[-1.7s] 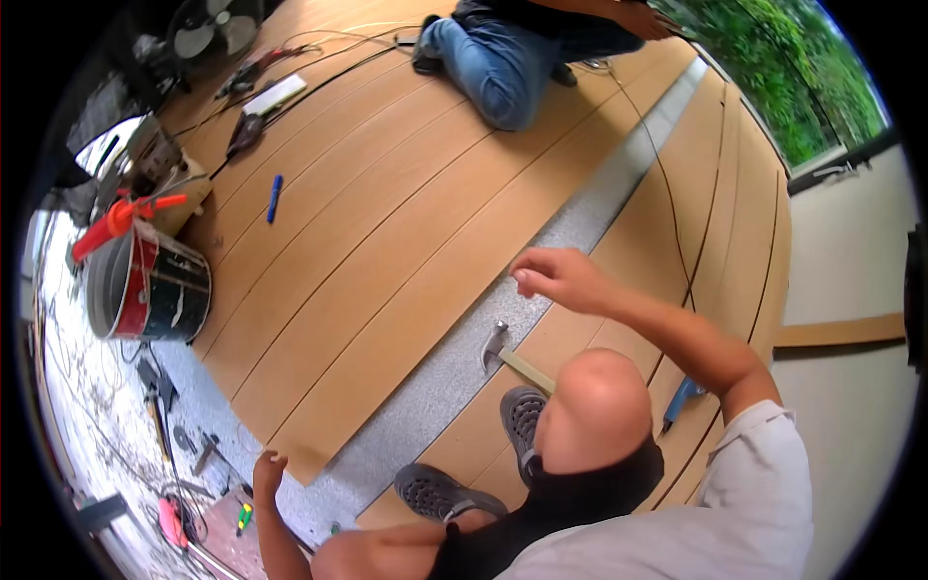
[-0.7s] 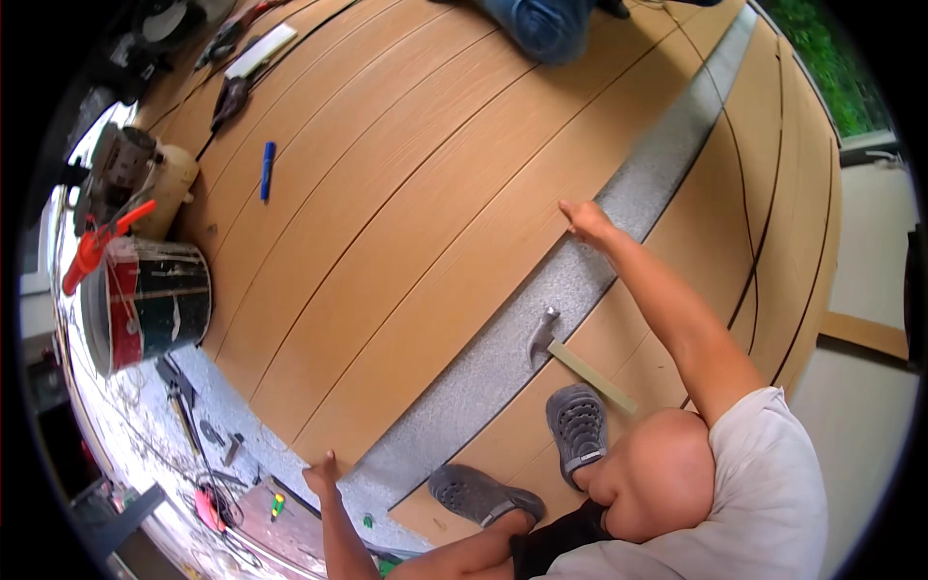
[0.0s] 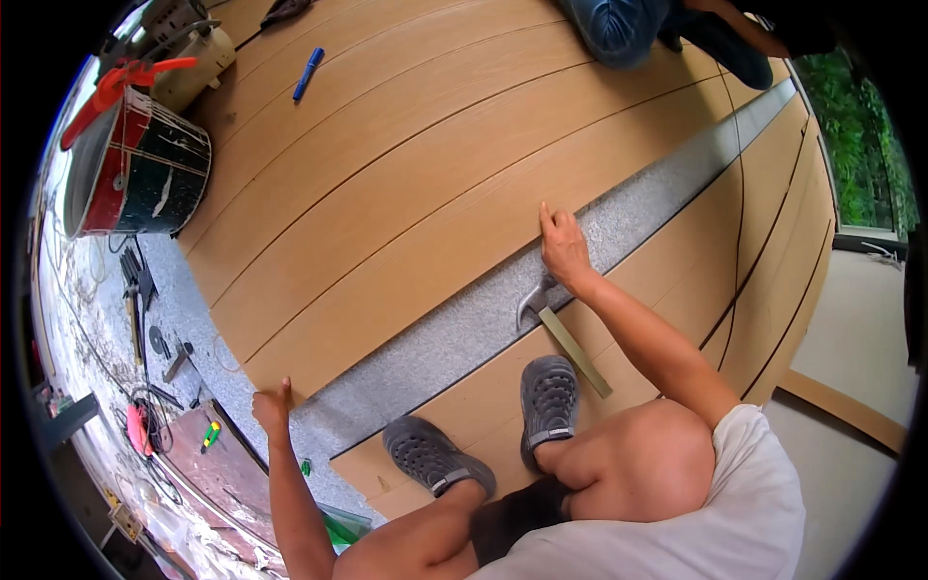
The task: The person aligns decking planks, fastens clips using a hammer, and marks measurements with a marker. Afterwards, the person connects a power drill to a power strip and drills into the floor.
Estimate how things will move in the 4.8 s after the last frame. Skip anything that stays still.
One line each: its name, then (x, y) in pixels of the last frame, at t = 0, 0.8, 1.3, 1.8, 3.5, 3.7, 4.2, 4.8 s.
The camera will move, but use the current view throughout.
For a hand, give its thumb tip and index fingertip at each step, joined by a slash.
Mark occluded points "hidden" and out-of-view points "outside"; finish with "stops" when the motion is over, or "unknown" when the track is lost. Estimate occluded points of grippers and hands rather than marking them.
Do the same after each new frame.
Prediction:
tan decking plank: (471, 242) (465, 243) (460, 239) (457, 223) (475, 226) (475, 212) (509, 201) (509, 201)
left hand: (290, 378)/(266, 397) (299, 372)/(273, 389) (315, 356)/(267, 354) (301, 366)/(279, 350) (276, 356)/(259, 339) (275, 322)/(256, 309) (264, 283)/(244, 272) (257, 281)/(250, 272)
right hand: (548, 228)/(540, 205) (579, 217)/(567, 195) (550, 224)/(547, 196) (563, 219)/(555, 194) (582, 234)/(573, 204) (584, 225)/(574, 203) (314, 226)/(300, 223) (269, 259)/(252, 247)

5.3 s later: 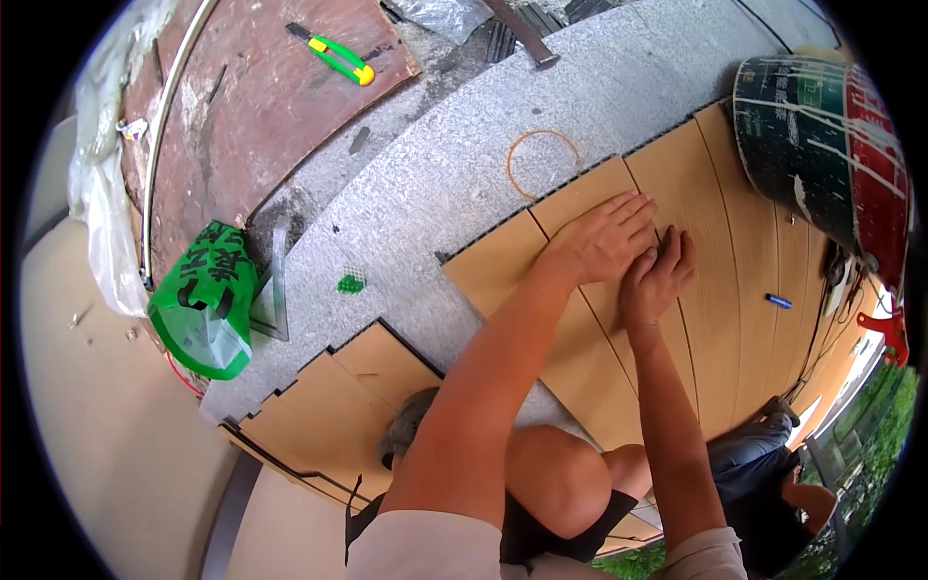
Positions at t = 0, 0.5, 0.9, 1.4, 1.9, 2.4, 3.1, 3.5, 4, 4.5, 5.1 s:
claw hammer: (545, 459) (545, 459) (545, 459) (545, 459) (545, 459) (581, 561) (575, 571) (547, 466) (542, 456) (548, 465) (548, 465)
left hand: (642, 248)/(649, 223) (637, 232)/(654, 216) (618, 250)/(642, 216) (555, 298)/(578, 259) (553, 280)/(573, 242) (541, 258)/(562, 229) (541, 255)/(555, 220) (548, 265)/(563, 231) (430, 368)/(425, 363) (586, 296)/(602, 278) (619, 273)/(640, 252)
right hand: (655, 251)/(675, 229) (668, 313)/(683, 292) (568, 512)/(575, 505) (513, 487)/(522, 483) (509, 468)/(520, 463) (561, 574)/(547, 566) (557, 574)/(538, 555) (526, 466)/(531, 463) (528, 455)/(531, 454) (602, 447)/(603, 442) (754, 285)/(756, 276)

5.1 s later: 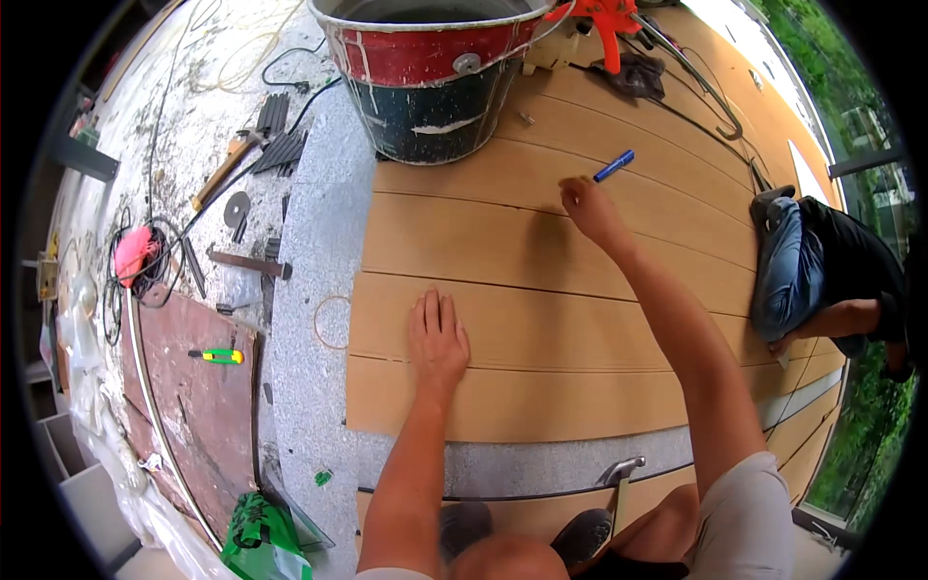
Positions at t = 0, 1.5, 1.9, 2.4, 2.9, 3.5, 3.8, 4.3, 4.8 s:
claw hammer: (621, 486) (621, 486) (621, 486) (621, 486) (621, 486) (620, 490) (623, 484) (569, 469) (476, 469)
small metal decking clip: (525, 117) (459, 453) (441, 451) (406, 423) stops
left hand: (457, 324)/(447, 297) (431, 458)/(429, 447) (433, 454)/(428, 451) (412, 428)/(422, 436) (417, 429)/(397, 427) (399, 433)/(378, 428) (366, 415)/(345, 404) (351, 408)/(345, 401) (353, 409)/(352, 403)
right hand: (564, 193)/(562, 185) (468, 452)/(471, 444) (458, 451)/(457, 443) (477, 457)/(474, 447) (484, 457)/(478, 447) (617, 466)/(627, 459) (615, 479)/(634, 469) (571, 480)/(577, 468) (491, 468)/(487, 459)

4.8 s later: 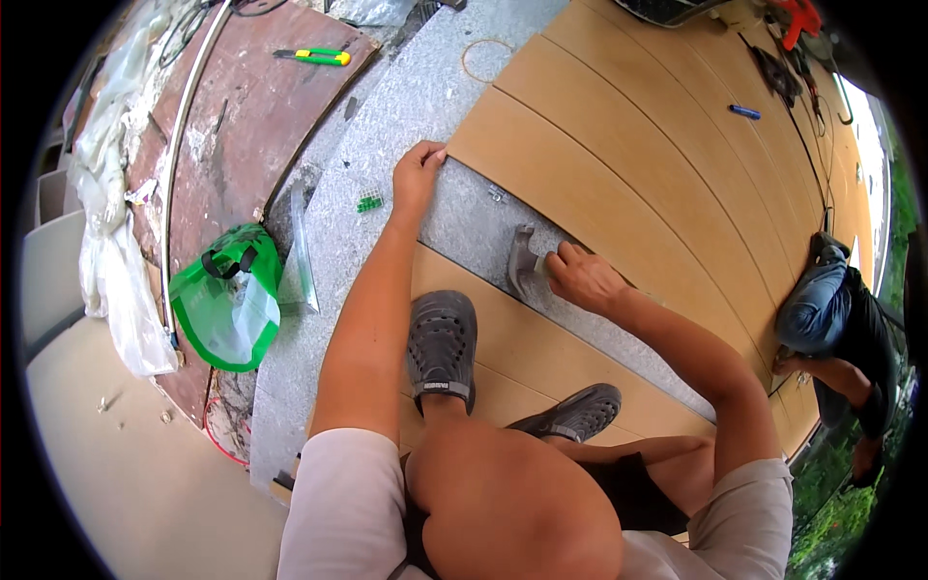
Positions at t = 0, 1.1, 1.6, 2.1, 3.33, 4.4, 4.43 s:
claw hammer: (545, 268) (534, 268) (516, 243) (506, 238) (488, 237) (485, 226) (482, 229)
left hand: (444, 153)/(444, 150) (489, 195)/(469, 175) (461, 163)/(448, 148) (462, 164)/(449, 148) stops
right hand: (555, 278)/(559, 265) (544, 275)/(552, 268) (526, 255)/(534, 247) (521, 252)/(524, 243) (497, 252)/(504, 236) (490, 247)/(494, 226) (490, 244)/(496, 223)

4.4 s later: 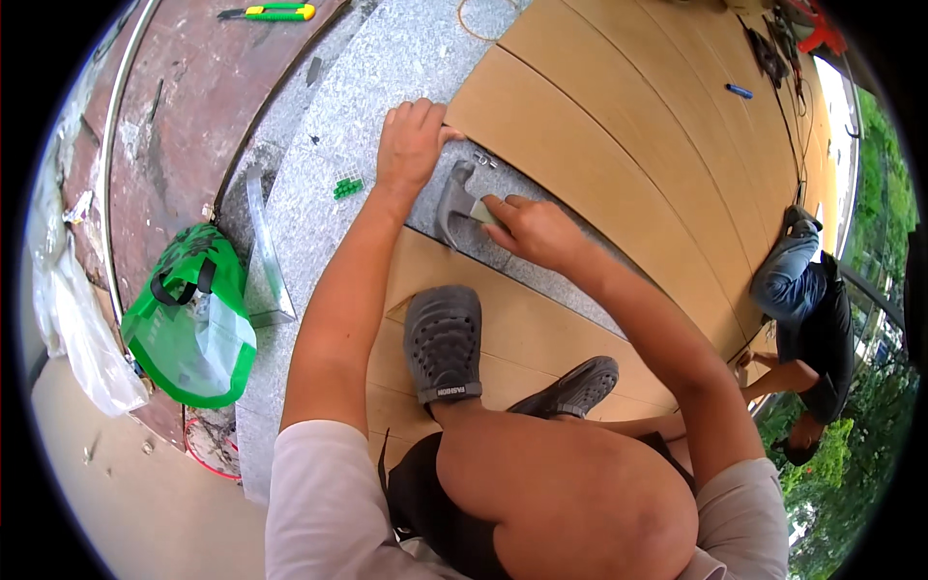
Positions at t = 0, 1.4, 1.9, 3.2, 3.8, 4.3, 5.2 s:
claw hammer: (483, 212) (512, 210) (498, 213) (499, 215) (500, 213) (610, 286) (621, 292)
left hand: (460, 131)/(445, 112) (461, 133)/(442, 114) (460, 133)/(443, 113) (454, 134)/(438, 114) (453, 133)/(438, 113) (451, 137)/(435, 116) (426, 139)/(413, 122)
right hand: (490, 226)/(493, 202) (515, 232)/(515, 208) (506, 231)/(509, 205) (500, 235)/(505, 209) (498, 233)/(508, 211) (598, 296)/(613, 288) (622, 220)/(651, 197)

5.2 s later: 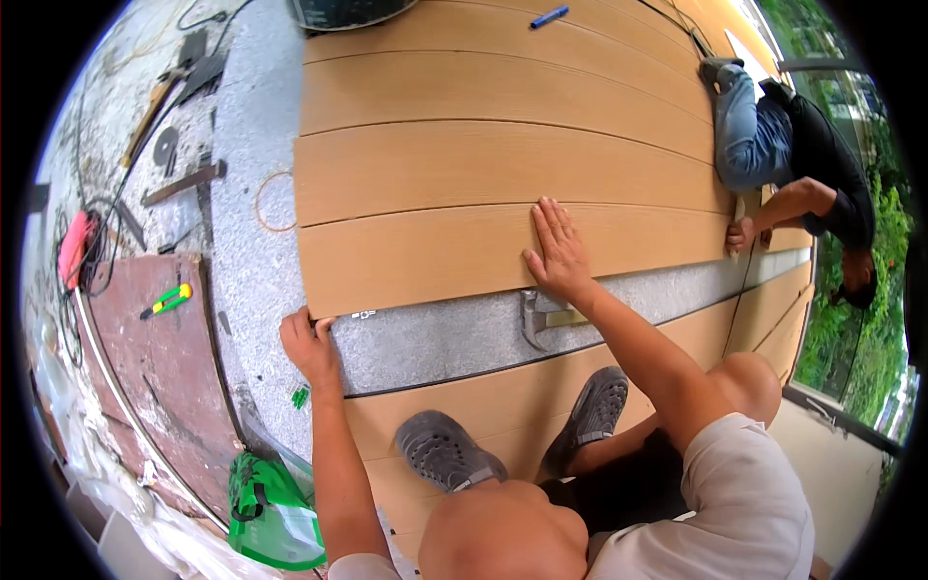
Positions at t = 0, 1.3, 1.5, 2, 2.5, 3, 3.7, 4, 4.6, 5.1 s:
blue marker: (548, 17) (548, 17) (548, 17) (564, 16) (462, 256) (472, 325) (407, 329) (389, 319) (386, 325) (385, 338)
blue marker cap: hidden hidden hidden hidden (454, 279) (441, 327) (353, 378) (368, 370) stops
left hand: (329, 314)/(310, 310) (326, 315)/(310, 310) (329, 320)/(312, 314) (340, 313)/(326, 304) (335, 306)/(314, 301) (416, 336)/(395, 318) (366, 376)/(356, 377) (377, 373)/(364, 373) stops
right hand: (529, 250)/(540, 207) (528, 183)/(539, 153) (539, 74)/(551, 52) (555, 49)/(562, 28) (461, 268)/(455, 251) (460, 316)/(453, 307) (395, 318)/(393, 303) (383, 313)/(387, 299) (383, 315)/(384, 303) (384, 324)/(383, 311)

